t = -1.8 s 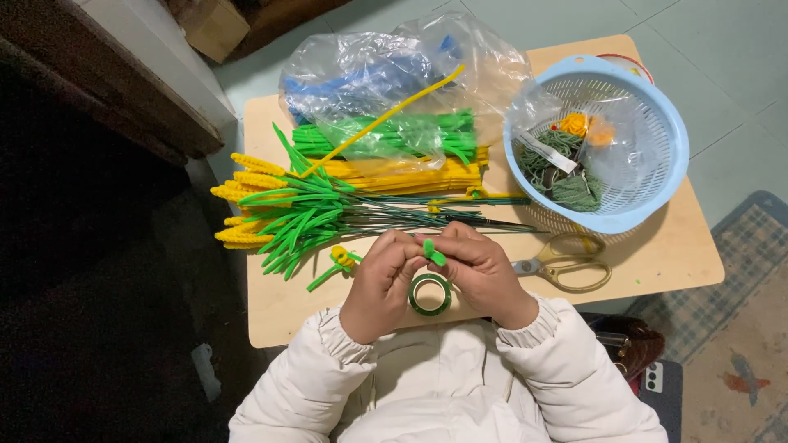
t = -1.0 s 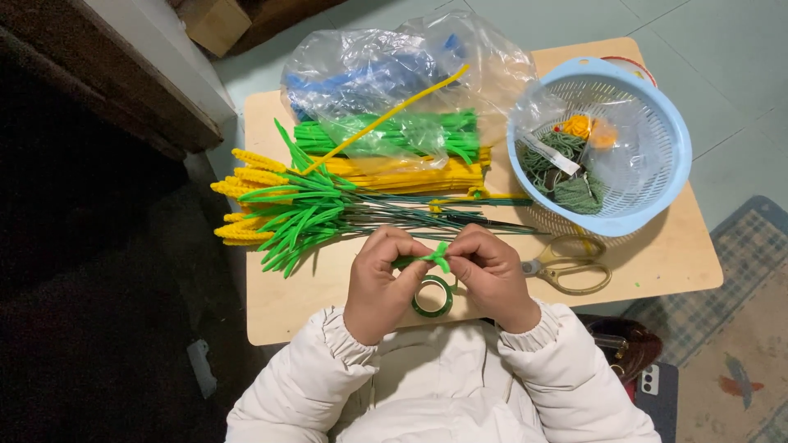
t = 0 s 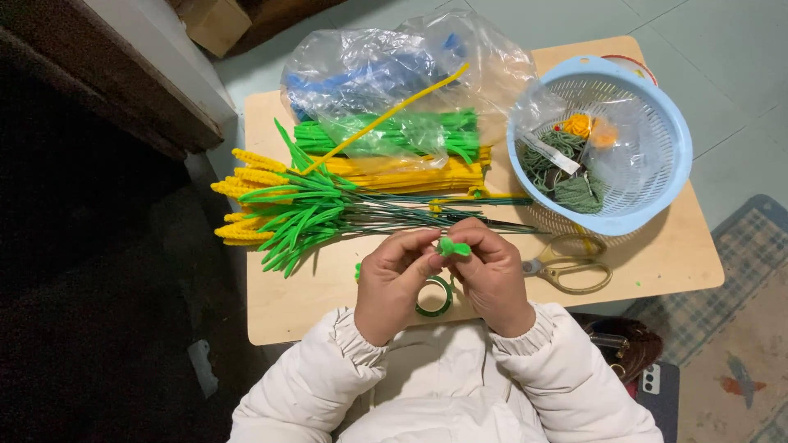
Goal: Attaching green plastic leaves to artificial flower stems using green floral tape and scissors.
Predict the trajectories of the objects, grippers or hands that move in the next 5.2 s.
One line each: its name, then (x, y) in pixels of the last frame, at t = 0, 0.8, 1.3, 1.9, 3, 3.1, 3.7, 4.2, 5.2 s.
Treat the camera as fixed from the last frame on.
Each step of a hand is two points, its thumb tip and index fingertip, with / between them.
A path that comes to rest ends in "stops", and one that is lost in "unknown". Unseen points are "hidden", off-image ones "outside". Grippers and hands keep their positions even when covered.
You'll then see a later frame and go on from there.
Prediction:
green pipe-cleaner stem with two leaves: (448, 249) (445, 238) (447, 235) (438, 232) (410, 213) (409, 212) (443, 230) (453, 233) (449, 235)
left hand: (439, 257)/(436, 231) (427, 243)/(431, 237) (435, 251)/(430, 224) (423, 241)/(428, 238) (404, 230)/(409, 225) (403, 229)/(406, 224) (429, 243)/(432, 235) (433, 248)/(440, 242) (425, 250)/(441, 241)
right hand: (448, 244)/(444, 242) (443, 249)/(439, 245) (449, 243)/(448, 252) (444, 239)/(440, 236) (462, 219)/(464, 217) (459, 221)/(460, 218) (441, 237)/(442, 237) (444, 241)/(447, 235) (440, 243)/(449, 245)

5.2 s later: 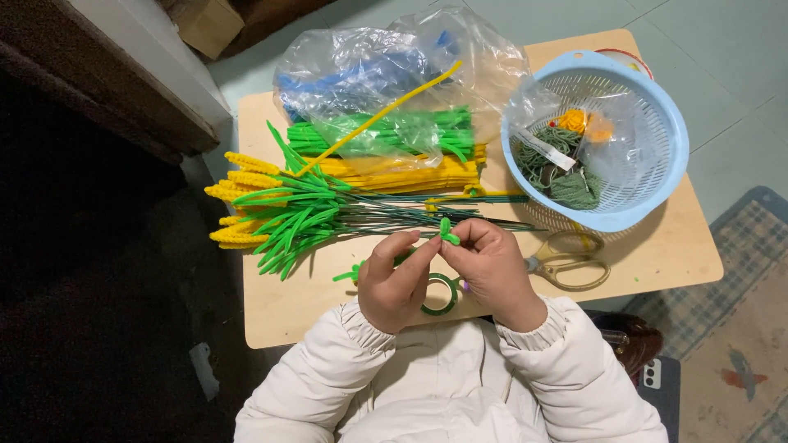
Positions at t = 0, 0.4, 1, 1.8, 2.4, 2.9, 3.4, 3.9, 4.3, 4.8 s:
green pipe-cleaner stem with two leaves: (446, 234) (443, 232) (427, 238) (438, 229) (436, 223) (437, 243) (447, 250) (466, 236) (477, 232) (474, 234)
left hand: (422, 249)/(437, 240) (422, 242)/(431, 232) (411, 245)/(418, 236) (418, 240)/(426, 233) (420, 232)/(424, 228) (418, 250)/(427, 240) (426, 256)/(439, 247) (447, 242)/(452, 233) (456, 239)/(464, 232) (462, 245)/(464, 229)
right hand: (437, 242)/(446, 244) (434, 241)/(438, 243) (451, 247)/(436, 228) (432, 235)/(438, 238) (435, 227)/(438, 237) (429, 249)/(438, 223) (439, 254)/(437, 241) (458, 238)/(466, 253) (465, 234)/(476, 250) (465, 234)/(474, 240)

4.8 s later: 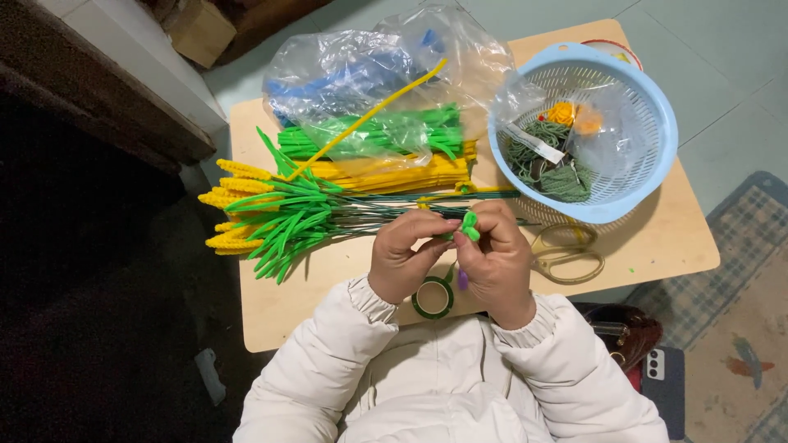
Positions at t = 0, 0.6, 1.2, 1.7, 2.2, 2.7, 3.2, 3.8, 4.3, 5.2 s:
green pipe-cleaner stem with two leaves: (465, 229) (428, 235) (434, 241) (451, 236) (451, 232) (426, 234) (440, 234) (448, 234) stops
small yellow flower with green stem: hidden (369, 282) (338, 274) stops
left hand: (454, 240)/(455, 224) (378, 303)/(385, 280) (444, 260)/(436, 226) (442, 250)/(444, 238) (443, 247)/(444, 245) (428, 241)/(421, 244) (436, 248)/(433, 250) (446, 255)/(440, 251) (438, 250)/(436, 248) (442, 252)/(444, 248)
right hand: (456, 229)/(466, 235) (446, 223)/(465, 235) (445, 234)/(481, 233) (452, 236)/(492, 232) (457, 234)/(496, 227) (436, 241)/(441, 220) (435, 236)/(430, 233) (445, 230)/(463, 238) (431, 244)/(446, 218) (447, 235)/(459, 241)

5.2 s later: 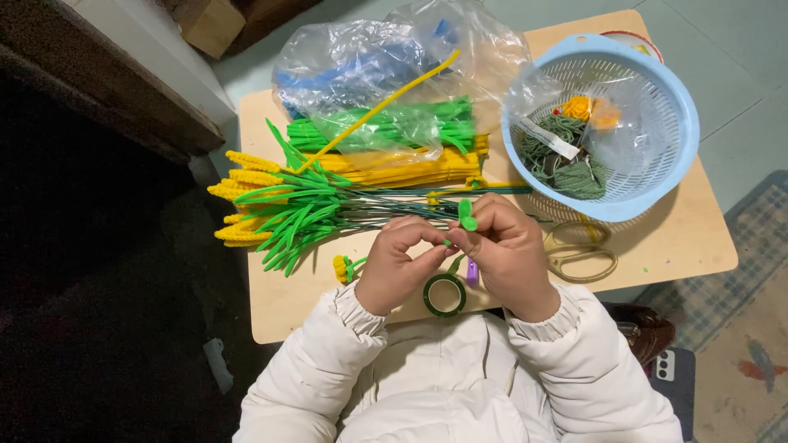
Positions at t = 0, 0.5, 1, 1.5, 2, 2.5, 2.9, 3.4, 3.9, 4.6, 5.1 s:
green pipe-cleaner stem with two leaves: (458, 228) (448, 227) (438, 226) (446, 230) (442, 227) (426, 231) (430, 228) (446, 218) (435, 224) (413, 216) (407, 215)
left hand: (450, 247)/(452, 243) (443, 246)/(445, 244) (432, 241)/(431, 242) (446, 250)/(440, 240) (442, 245)/(446, 239) (430, 236)/(432, 237) (427, 232)/(432, 236) (419, 222)/(426, 221) (418, 228)/(422, 216) (408, 215)/(408, 220) (413, 214)/(415, 219)
right hand: (455, 229)/(467, 236) (436, 234)/(451, 235) (441, 235)/(430, 221) (441, 228)/(444, 234) (440, 228)/(454, 234) (421, 247)/(431, 206) (434, 227)/(422, 211) (432, 222)/(419, 200) (427, 228)/(438, 234) (414, 238)/(421, 219) (417, 224)/(408, 226)

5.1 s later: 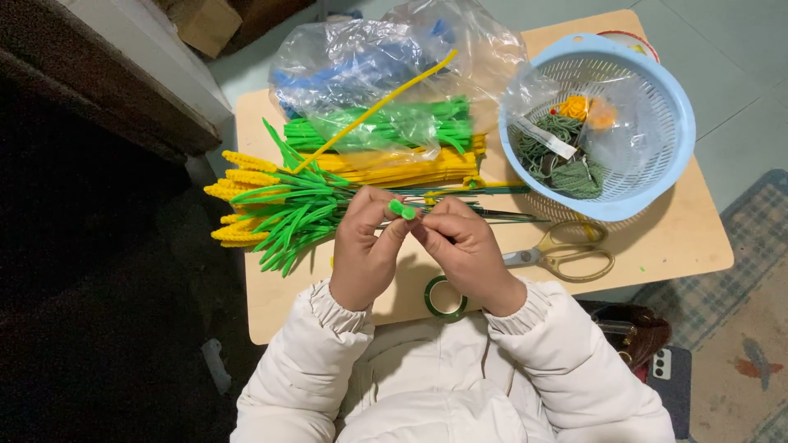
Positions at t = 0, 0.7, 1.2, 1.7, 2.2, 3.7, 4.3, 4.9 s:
green pipe-cleaner stem with two leaves: (406, 215) (415, 217) (408, 225) (430, 202) (439, 217) (394, 214) (404, 221) (413, 208)
left hand: (412, 214)/(414, 219) (423, 221)/(422, 220) (408, 207)/(403, 210) (418, 218)/(414, 209) (418, 225)/(424, 232) (382, 182)/(379, 180) (387, 209)/(379, 204) (417, 215)/(421, 203)
right hand: (416, 224)/(406, 226) (411, 224)/(421, 234) (394, 235)/(399, 215) (421, 209)/(423, 190) (424, 224)/(421, 203) (398, 251)/(398, 222) (427, 228)/(412, 225) (442, 213)/(435, 219)

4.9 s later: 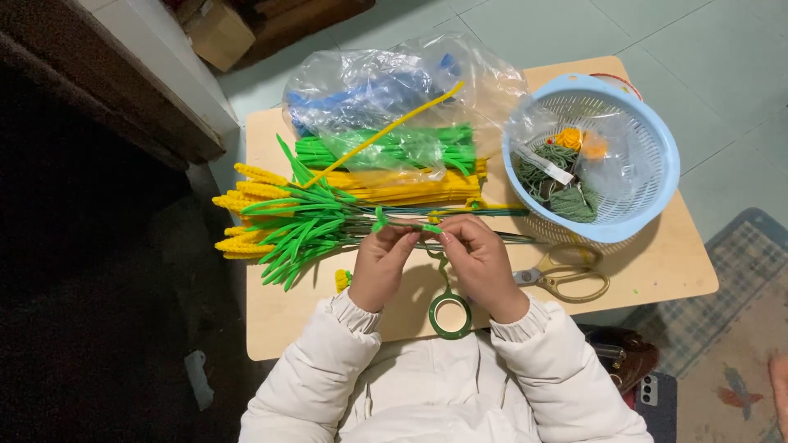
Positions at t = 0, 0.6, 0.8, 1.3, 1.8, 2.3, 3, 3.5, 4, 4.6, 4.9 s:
green pipe-cleaner stem with two leaves: (416, 226) (422, 234) (423, 227) (428, 235) (429, 220) (487, 237) (448, 232) (497, 237) (474, 244) (469, 229) (462, 230)
left hand: (419, 233)/(423, 222) (423, 242)/(429, 244) (424, 245)/(431, 243) (418, 253)/(427, 249) (421, 253)/(436, 251) (449, 291)/(435, 237) (452, 236)/(444, 237) (402, 179)/(391, 133) (474, 238)/(481, 227) (466, 241)/(470, 253) (469, 246)/(474, 240)
right hand: (444, 232)/(437, 238) (436, 245)/(430, 223) (436, 243)/(431, 218) (443, 242)/(431, 234) (450, 242)/(448, 234) (489, 215)/(479, 207) (459, 240)/(451, 231) (500, 220)/(509, 185) (482, 228)/(484, 199) (472, 230)/(469, 240) (474, 231)/(473, 235)

